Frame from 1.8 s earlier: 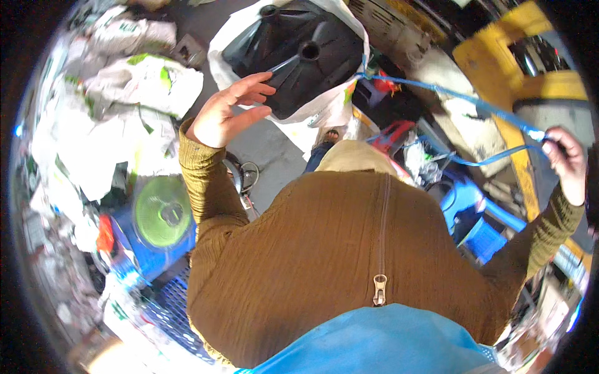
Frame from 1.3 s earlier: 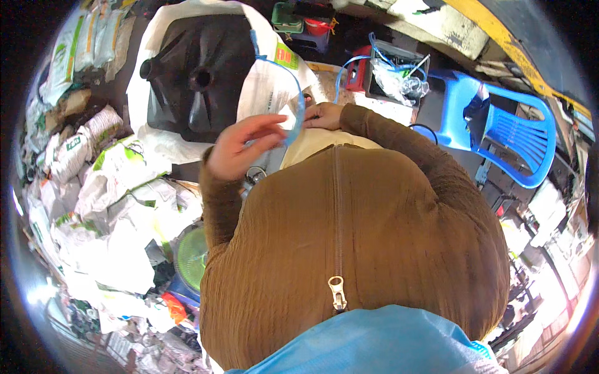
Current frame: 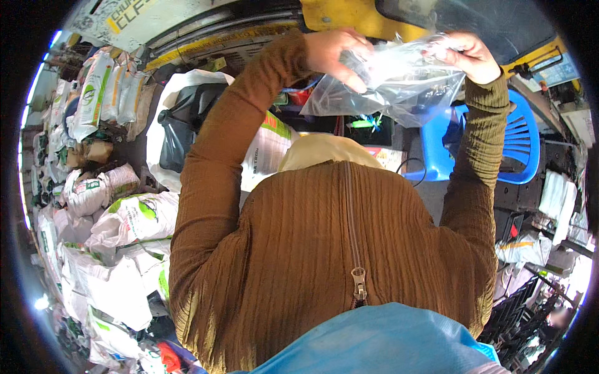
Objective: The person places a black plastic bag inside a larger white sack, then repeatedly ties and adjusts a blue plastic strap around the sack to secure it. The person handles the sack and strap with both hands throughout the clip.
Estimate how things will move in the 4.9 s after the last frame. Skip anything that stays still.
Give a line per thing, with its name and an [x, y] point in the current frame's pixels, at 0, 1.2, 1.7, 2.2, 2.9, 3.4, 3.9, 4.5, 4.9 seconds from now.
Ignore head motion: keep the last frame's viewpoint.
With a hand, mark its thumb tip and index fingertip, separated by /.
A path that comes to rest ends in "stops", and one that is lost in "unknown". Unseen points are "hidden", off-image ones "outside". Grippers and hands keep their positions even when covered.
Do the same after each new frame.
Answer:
clear plastic bag: [393, 82] [259, 21] [177, 101] [195, 120] [206, 130] [203, 131] [210, 126] [202, 129] [207, 131]
large white woven sack: [220, 133] [220, 133] [220, 133] [220, 133] [220, 133] [220, 133] [214, 136] [200, 142] [210, 143]
left hand: [357, 94]/[371, 76] [139, 118]/[185, 86] [106, 150]/[111, 124] [167, 149]/[167, 150] [188, 163]/[181, 168] [207, 175]/[180, 164] [170, 130]/[163, 127] [193, 145]/[159, 139] [211, 160]/[170, 142]
right hand: [443, 57]/[426, 52] [207, 39]/[172, 44] [167, 72]/[157, 71] [192, 91]/[198, 87] [230, 95]/[222, 85] [235, 95]/[233, 87] [176, 105]/[182, 101] [187, 79]/[188, 79] [252, 119]/[250, 118]

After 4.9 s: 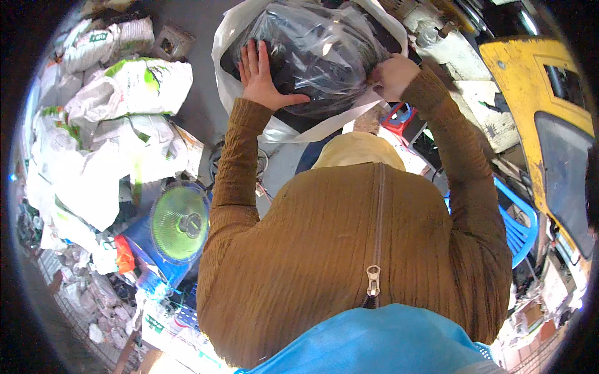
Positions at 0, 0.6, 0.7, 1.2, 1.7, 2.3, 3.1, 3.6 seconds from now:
blue plastic strap: [400, 116] [400, 116] [402, 95] [490, 142] [469, 126] [426, 99] [417, 96] [425, 96]
large white woven sack: [311, 73] [309, 70] [309, 70] [309, 70] [304, 60] [309, 59] [303, 55] [306, 55]
left hand: [306, 99]/[260, 42] [299, 90]/[252, 35] [298, 89]/[252, 37] [300, 89]/[258, 38] [248, 31]/[229, 4] outside outside outside
right hand: [384, 91]/[378, 83] [411, 62]/[406, 44] [403, 95]/[405, 75] [559, 225]/[558, 223] unknown

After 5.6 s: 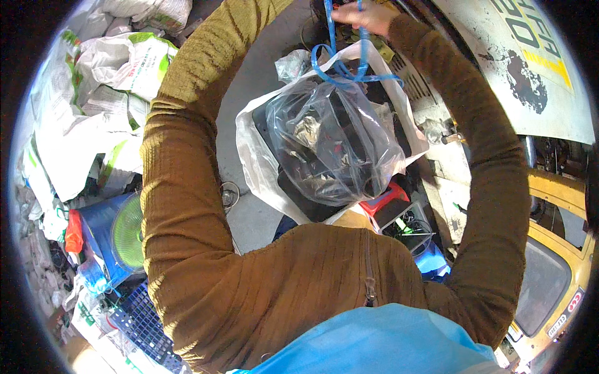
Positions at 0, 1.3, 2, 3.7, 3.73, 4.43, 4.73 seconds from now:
blue plastic strap: [344, 67] [328, 54] [356, 85] [367, 112] [368, 111] [375, 115] [377, 116]
clear plastic bag: [332, 142] [332, 142] [332, 142] [358, 134] [359, 133] [362, 138] [354, 137]
large white woven sack: [329, 136] [329, 136] [334, 137] [353, 133] [354, 133] [354, 131] [352, 136]
left hand: outside outside [324, 40]/[331, 51] [308, 41]/[306, 63] [307, 42]/[306, 64] [305, 56]/[301, 83] [305, 52]/[303, 78]
right hand: [333, 16]/[333, 18] [344, 5]/[346, 12] [384, 135]/[390, 124] [322, 141]/[319, 117] [321, 141]/[318, 116] [321, 133]/[318, 106] [319, 146]/[317, 106]

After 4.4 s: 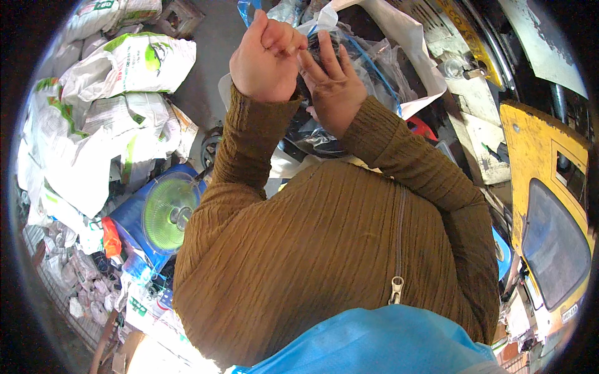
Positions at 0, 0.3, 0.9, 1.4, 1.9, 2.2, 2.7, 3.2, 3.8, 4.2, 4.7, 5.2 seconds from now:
blue plastic strap: [367, 61] [368, 62] [369, 64] [272, 67] [250, 20] [249, 27] [251, 37] [323, 19] [327, 15] hidden hidden hidden
clear plastic bag: [365, 84] [355, 83] [349, 91] [333, 90] stops
large white woven sack: [342, 86] [338, 93] [324, 94] [308, 102] [307, 104] [311, 92] [310, 104] [313, 98] [326, 89] [327, 83] [319, 85] [326, 81]
left hand: [260, 13]/[264, 45] [258, 9]/[264, 39] [263, 27]/[273, 59] [274, 72]/[284, 74] [252, 55]/[246, 32] [241, 43]/[239, 42] [261, 58]/[258, 47] [240, 50]/[237, 49] [243, 27]/[244, 24] [245, 24]/[247, 21] [248, 40]/[240, 37] [256, 44]/[247, 41]
right hand: [312, 89]/[300, 59] [313, 102]/[298, 60] [329, 134]/[311, 83] [321, 68]/[303, 44] outside [255, 16]/[259, 12] [257, 31]/[257, 29] [254, 30]/[255, 28] [270, 27]/[268, 30] stops

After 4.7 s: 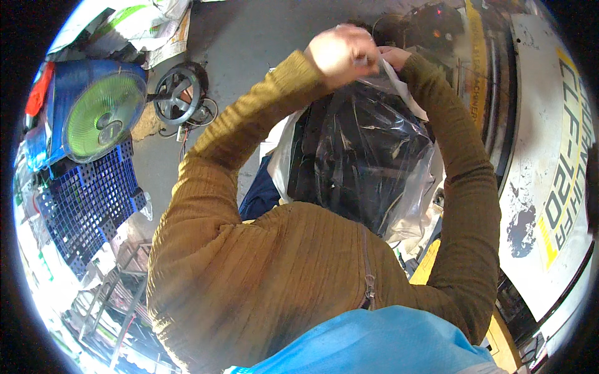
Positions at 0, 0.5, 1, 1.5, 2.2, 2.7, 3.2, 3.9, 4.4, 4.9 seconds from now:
blue plastic strap: hidden hidden [399, 97] [315, 47] [302, 20] [297, 40] [210, 52] [340, 68] [332, 56] [334, 83]
large white woven sack: [358, 145] [364, 146] [367, 153] [372, 161] [399, 173] [399, 173] [399, 173] [362, 150] [367, 154] [367, 151]
left hand: [367, 67]/[368, 58] [362, 72]/[360, 63] [353, 82]/[350, 78] [297, 183]/[386, 5] [109, 111]/[102, 113] [318, 42]/[314, 26] [343, 62]/[339, 62] [343, 76]/[354, 96] [334, 65]/[351, 88] [329, 96]/[338, 121]
right hand: [361, 59]/[352, 59] [361, 58]/[353, 57] [376, 45]/[369, 39] [366, 83]/[372, 77] [530, 60]/[512, 68] [465, 30]/[426, 48] [432, 13]/[394, 26] [373, 93]/[375, 75] [373, 88]/[379, 82] [395, 98]/[386, 90]

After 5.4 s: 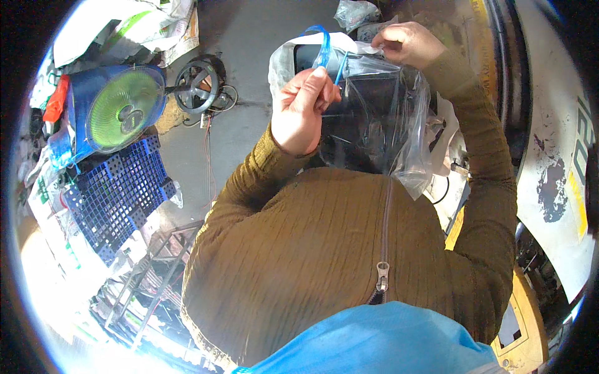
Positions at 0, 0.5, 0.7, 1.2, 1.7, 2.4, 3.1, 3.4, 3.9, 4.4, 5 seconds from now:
blue plastic strap: [325, 51] [340, 85] [344, 94] [351, 107] [363, 120] [360, 107] [374, 114] [378, 110] [409, 202] [398, 197] [345, 146]
clear plastic bag: [376, 117] [376, 117] [376, 117] [376, 117] [376, 117] [376, 114] [368, 122] [354, 153] stops
left hand: [318, 70]/[322, 100] [325, 111]/[327, 139] [324, 121]/[326, 146] [326, 143]/[337, 146] [345, 157]/[344, 172] [343, 133]/[344, 147] [363, 140]/[353, 143] [363, 142]/[354, 137] [345, 137]/[337, 132] [339, 134]/[334, 126] [329, 167]/[329, 151]
right hand: [385, 51]/[376, 44] [380, 57]/[374, 48] [378, 59]/[373, 50] [378, 60]/[376, 53] [380, 62]/[378, 54] [379, 174]/[380, 154] [371, 161]/[382, 153] [374, 168]/[386, 160] [452, 279]/[447, 292] [408, 296]/[410, 290] [354, 167]/[357, 152]

